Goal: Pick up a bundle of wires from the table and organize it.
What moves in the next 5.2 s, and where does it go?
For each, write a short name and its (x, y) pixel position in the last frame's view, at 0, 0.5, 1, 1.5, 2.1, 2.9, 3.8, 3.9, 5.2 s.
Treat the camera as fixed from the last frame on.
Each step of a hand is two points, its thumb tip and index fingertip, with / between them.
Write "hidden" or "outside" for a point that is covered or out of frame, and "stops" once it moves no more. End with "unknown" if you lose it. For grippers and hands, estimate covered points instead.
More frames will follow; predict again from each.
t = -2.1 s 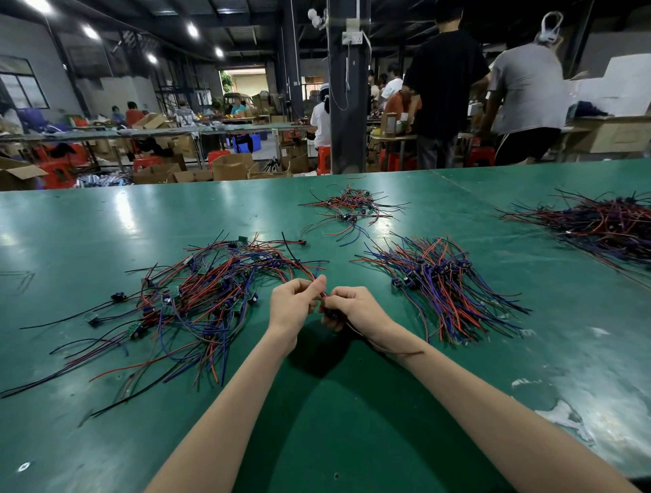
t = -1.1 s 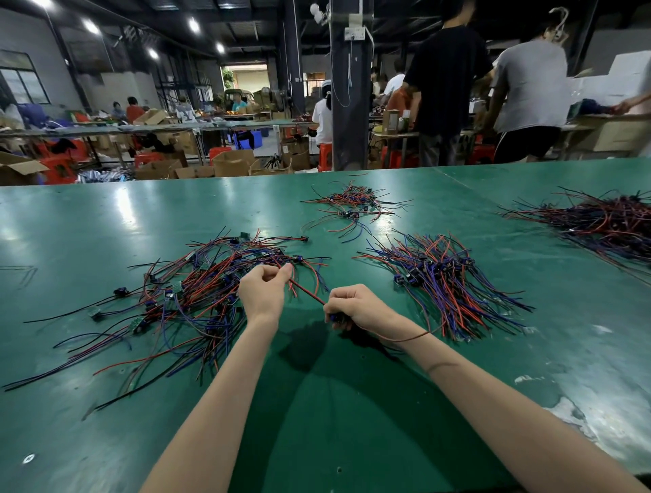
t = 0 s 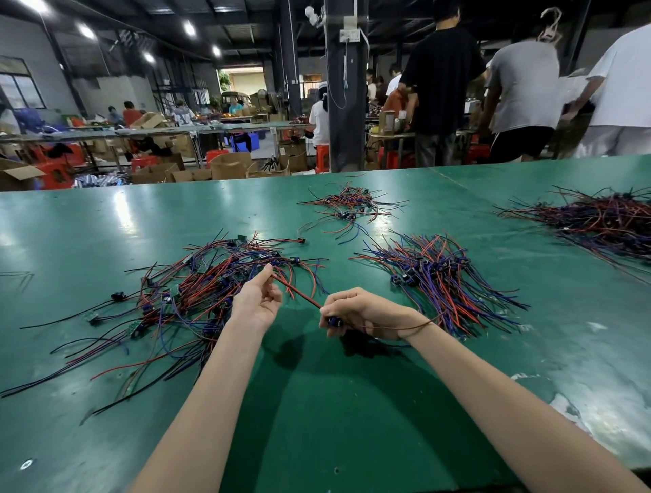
left hand: (275, 268)/(271, 276) (277, 256)/(286, 270) (333, 285)/(330, 289) (307, 273)/(303, 286) (274, 262)/(272, 275) (274, 265)/(274, 266) (267, 270)/(261, 268) (267, 265)/(260, 260) (325, 281)/(325, 289)
right hand: (321, 313)/(325, 319) (325, 304)/(323, 313) (327, 303)/(324, 309) (320, 306)/(318, 317) (319, 310)/(320, 321) (320, 311)/(321, 322) (319, 313)/(320, 324) (318, 313)/(319, 324) (325, 299)/(323, 307)

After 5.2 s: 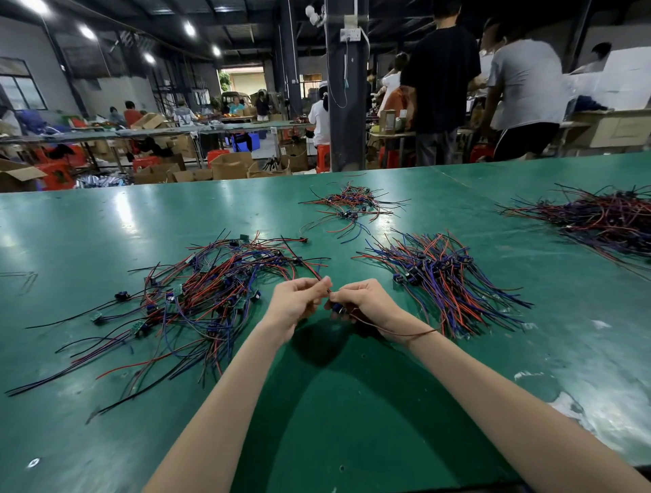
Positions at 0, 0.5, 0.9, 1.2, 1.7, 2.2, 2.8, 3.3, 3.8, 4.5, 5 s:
red, black and blue wire bundle with small connector: (337, 308) (335, 318) (335, 312) (337, 306) (302, 263) (303, 252) (346, 266) (340, 285) (342, 300) (341, 306) (338, 305)
left hand: (329, 280)/(328, 288) (280, 261)/(276, 270) (276, 255)/(278, 264) (336, 293)/(338, 292) (291, 260)/(293, 262) (288, 257)/(295, 256) (328, 284)/(338, 271) (335, 283)/(338, 283) (343, 299)/(344, 298) (346, 296)/(348, 302) (343, 292)/(336, 297)
right hand: (328, 298)/(327, 306) (324, 308)/(324, 320) (325, 301)/(323, 313) (334, 298)/(329, 304) (364, 283)/(345, 266) (365, 283)/(347, 253) (350, 268)/(349, 270) (342, 280)/(337, 277) (335, 286)/(344, 291) (335, 294)/(335, 293) (332, 284)/(329, 289)

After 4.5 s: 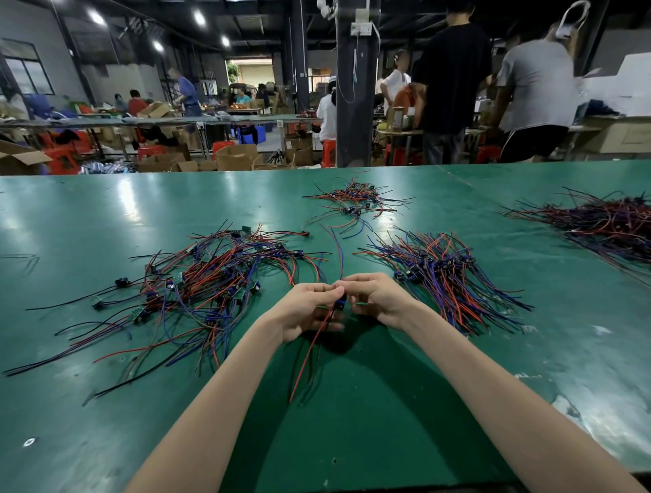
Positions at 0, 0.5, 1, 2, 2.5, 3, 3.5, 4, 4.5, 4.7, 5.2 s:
red, black and blue wire bundle with small connector: (340, 301) (337, 299) (342, 308) (349, 320) (345, 307) (355, 320) (355, 316) (348, 262) (450, 257) (449, 253) (437, 258)
left hand: (346, 290)/(347, 297) (343, 287)/(336, 291) (344, 298)/(351, 300) (359, 306)/(358, 313) (346, 295)/(349, 295) (363, 307)/(360, 314) (362, 300)/(360, 305) (326, 268)/(327, 271) (315, 292)/(311, 280) (315, 292)/(311, 282) (323, 291)/(324, 278)
right hand: (335, 288)/(335, 287) (332, 278)/(329, 283) (330, 283)/(332, 289) (372, 253)/(376, 262) (333, 276)/(340, 284) (363, 257)/(375, 268) (382, 243)/(372, 261) (337, 271)/(339, 274) (443, 268)/(455, 263) (446, 270)/(451, 254) (446, 266)/(431, 256)

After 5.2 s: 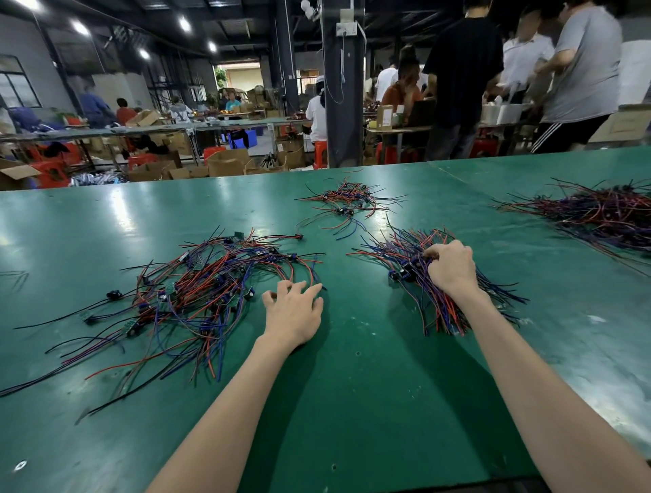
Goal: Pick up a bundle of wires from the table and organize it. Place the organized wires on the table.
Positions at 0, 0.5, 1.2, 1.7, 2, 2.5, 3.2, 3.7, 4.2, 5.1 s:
red, black and blue wire bundle with small connector: hidden (297, 267) (354, 287) (356, 276) (333, 282) (327, 293) (332, 299) (330, 302) (328, 303) (332, 300)
left hand: (319, 294)/(319, 281) (316, 291)/(322, 291) (342, 309)/(344, 298) (322, 296)/(308, 295) (324, 273)/(326, 279) (317, 276)/(315, 268) (326, 276)/(327, 269) (327, 278)/(328, 271) (324, 277)/(325, 272) (310, 265)/(311, 268)
right hand: (440, 263)/(425, 253) (426, 250)/(419, 240) (353, 288)/(359, 290) (357, 276)/(360, 285) (333, 283)/(332, 288) (330, 297)/(329, 297) (324, 294)/(334, 297) (324, 294)/(325, 299) (322, 295)/(322, 298) (321, 291)/(324, 292)

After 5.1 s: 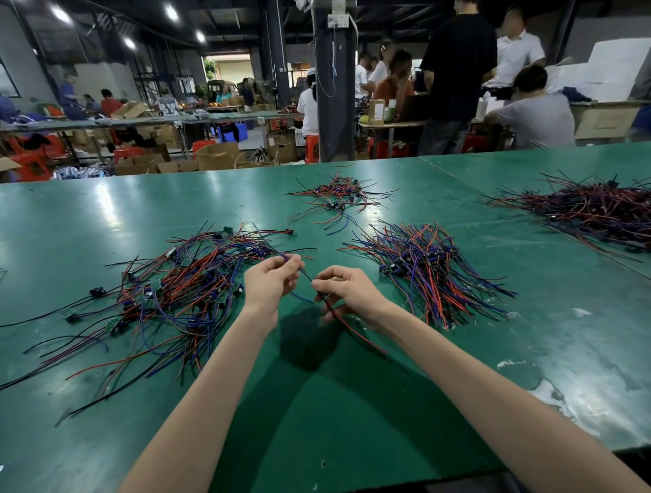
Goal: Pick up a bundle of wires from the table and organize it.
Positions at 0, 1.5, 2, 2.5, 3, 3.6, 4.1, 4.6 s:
red, black and blue wire bundle with small connector: (321, 294) (298, 195) (313, 204) stops
red, black and blue wire bundle with small connector: hidden hidden hidden (279, 274) (329, 298) (319, 290) (324, 296) (329, 299)
left hand: (300, 259)/(300, 262) (319, 199)/(311, 204) (285, 270)/(264, 274) (283, 279)/(279, 281) (328, 312)/(319, 323) (314, 273)/(312, 273) (313, 267)/(312, 275) (275, 251)/(277, 258)
right hand: (311, 285)/(314, 286) (361, 250)/(326, 270) (344, 253)/(317, 277) (344, 263)/(331, 275) (319, 300)/(323, 285) (309, 292)/(319, 280) (313, 288)/(316, 297) (320, 295)/(321, 302)

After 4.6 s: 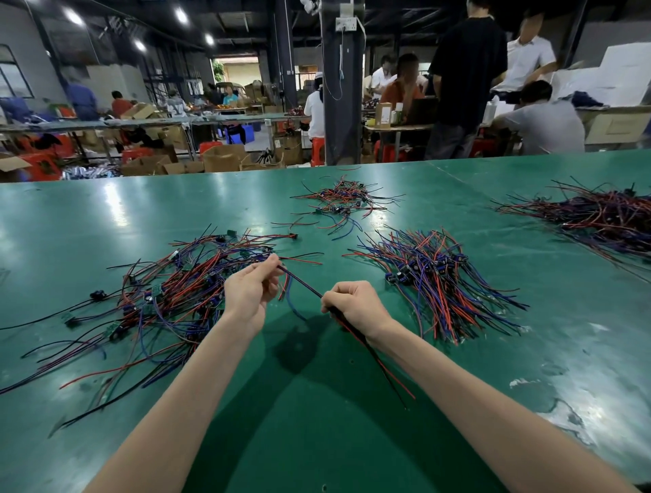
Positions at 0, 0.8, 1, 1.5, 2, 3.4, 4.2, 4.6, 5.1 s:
red, black and blue wire bundle with small connector: (333, 309) (331, 307) (330, 310) (331, 312) (336, 284) (373, 252) (382, 239) (414, 228) (417, 262)
left hand: (278, 258)/(280, 265) (325, 282)/(323, 299) (301, 268)/(302, 277) (259, 253)/(262, 259) (336, 301)/(338, 306) (373, 314)/(377, 327) (386, 317)/(392, 336) (409, 351)/(408, 366) (286, 282)/(282, 294)
right hand: (323, 304)/(324, 312) (319, 299)/(321, 306) (315, 305)/(319, 311) (313, 305)/(316, 315) (332, 266)/(328, 280) (361, 259)/(362, 265) (373, 244)/(372, 253) (402, 235)/(401, 244) (416, 262)/(429, 273)

